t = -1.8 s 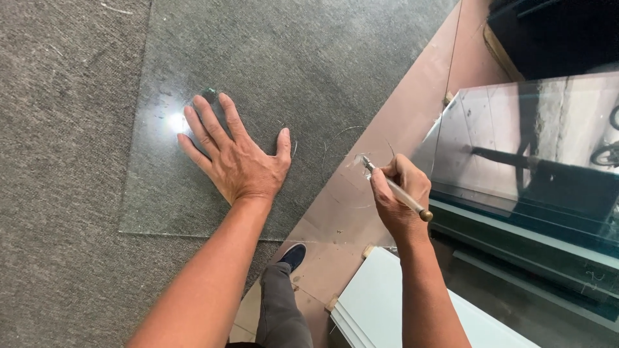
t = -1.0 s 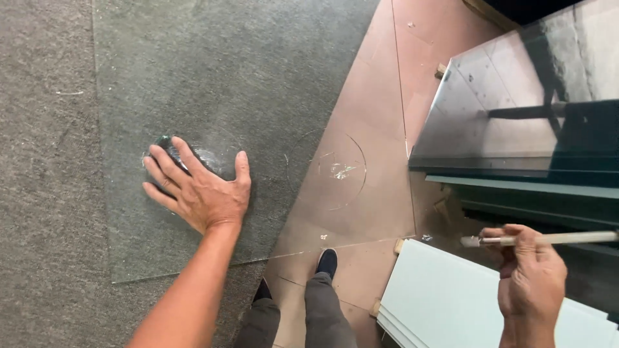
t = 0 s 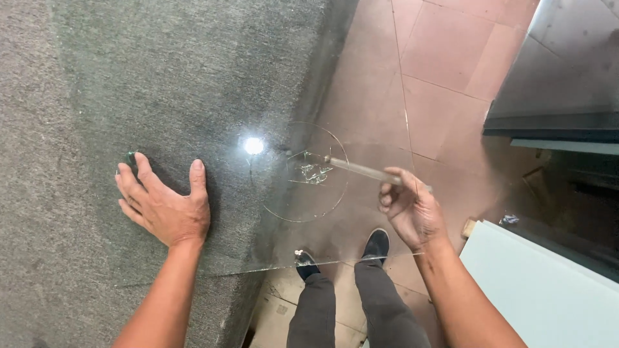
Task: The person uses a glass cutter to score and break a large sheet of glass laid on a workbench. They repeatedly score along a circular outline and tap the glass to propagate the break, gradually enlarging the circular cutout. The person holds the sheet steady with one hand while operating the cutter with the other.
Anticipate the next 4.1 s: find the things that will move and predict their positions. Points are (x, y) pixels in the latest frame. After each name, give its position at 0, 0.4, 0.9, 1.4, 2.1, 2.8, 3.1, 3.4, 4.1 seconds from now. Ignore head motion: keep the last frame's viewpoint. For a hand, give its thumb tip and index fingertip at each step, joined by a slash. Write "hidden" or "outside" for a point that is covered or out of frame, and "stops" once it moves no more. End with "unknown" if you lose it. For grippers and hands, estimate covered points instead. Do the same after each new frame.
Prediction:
glass cutter with clear handle and brass ball end: (376, 174) (344, 173) (341, 171) (341, 181) (335, 187) (335, 187) (336, 185) (334, 181) (331, 188)
right hand: (405, 175)/(388, 171) (394, 170)/(360, 170) (385, 176)/(355, 172) (386, 182)/(356, 179) (380, 187)/(354, 184) (376, 194)/(352, 188) (373, 195)/(350, 190) (371, 197)/(351, 190) (360, 201)/(344, 192)

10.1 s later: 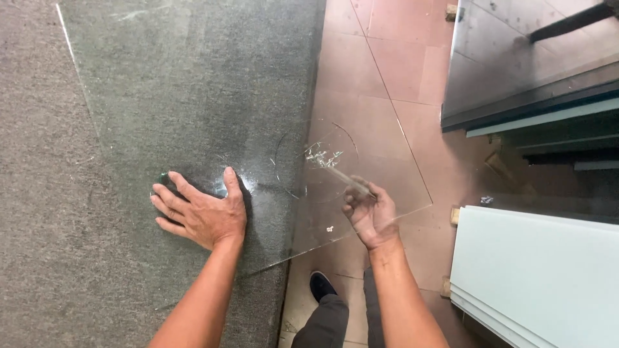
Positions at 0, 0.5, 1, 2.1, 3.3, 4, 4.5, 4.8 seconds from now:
glass cutter with clear handle and brass ball end: (346, 180) (341, 179) (342, 177) (345, 179) (348, 174) (354, 170) (356, 170) (356, 176)

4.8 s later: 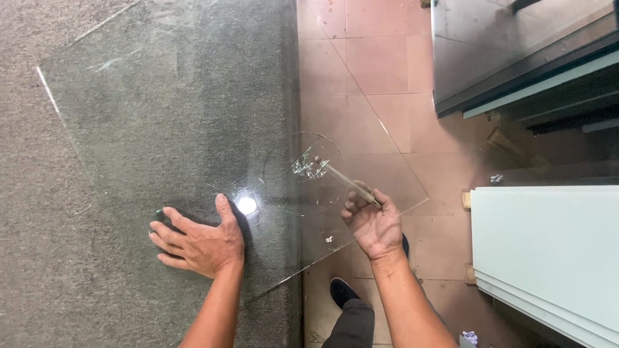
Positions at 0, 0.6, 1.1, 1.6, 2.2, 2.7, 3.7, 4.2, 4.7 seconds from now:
glass cutter with clear handle and brass ball end: (349, 183) (343, 195) (337, 196) (336, 197) (338, 196) (341, 194) (346, 195) (437, 239) (323, 225)
right hand: (377, 192)/(357, 182) (373, 203)/(353, 195) (367, 202)/(348, 195) (365, 200)/(343, 193) (365, 200)/(345, 192) (367, 199)/(348, 193) (373, 202)/(356, 197) (453, 273)/(444, 251) (332, 240)/(322, 220)

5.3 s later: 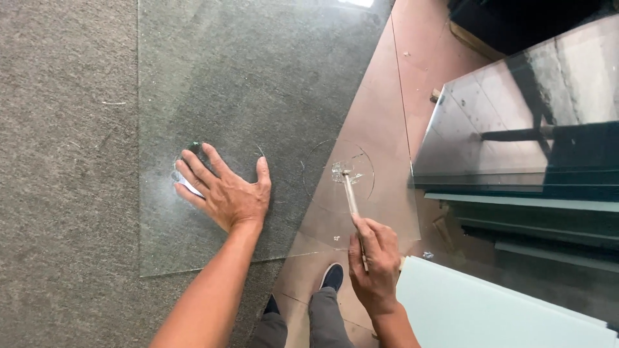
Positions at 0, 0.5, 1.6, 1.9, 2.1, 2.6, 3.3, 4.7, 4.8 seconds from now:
right hand: (355, 237)/(356, 216) (353, 235)/(356, 216) (352, 235)/(358, 214) (352, 234)/(357, 214) (350, 234)/(355, 214) (348, 232)/(352, 213) (353, 228)/(360, 208) stops

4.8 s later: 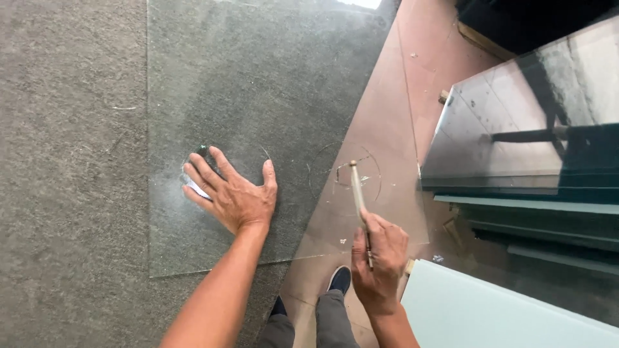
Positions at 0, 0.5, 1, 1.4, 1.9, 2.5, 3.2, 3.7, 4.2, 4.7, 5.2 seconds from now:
glass cutter with clear handle and brass ball end: (362, 214) (357, 216) (362, 214) (347, 219) (341, 218) (402, 230) (375, 222) (380, 221) (384, 215) (390, 213) (384, 210)
right hand: (356, 230)/(361, 210) (349, 234)/(352, 213) (352, 235)/(356, 215) (345, 236)/(349, 215) (342, 232)/(343, 212) (402, 244)/(404, 226) (371, 235)/(375, 218) (368, 241)/(377, 221) (370, 237)/(377, 218) (376, 236)/(384, 214) (369, 233)/(375, 214)

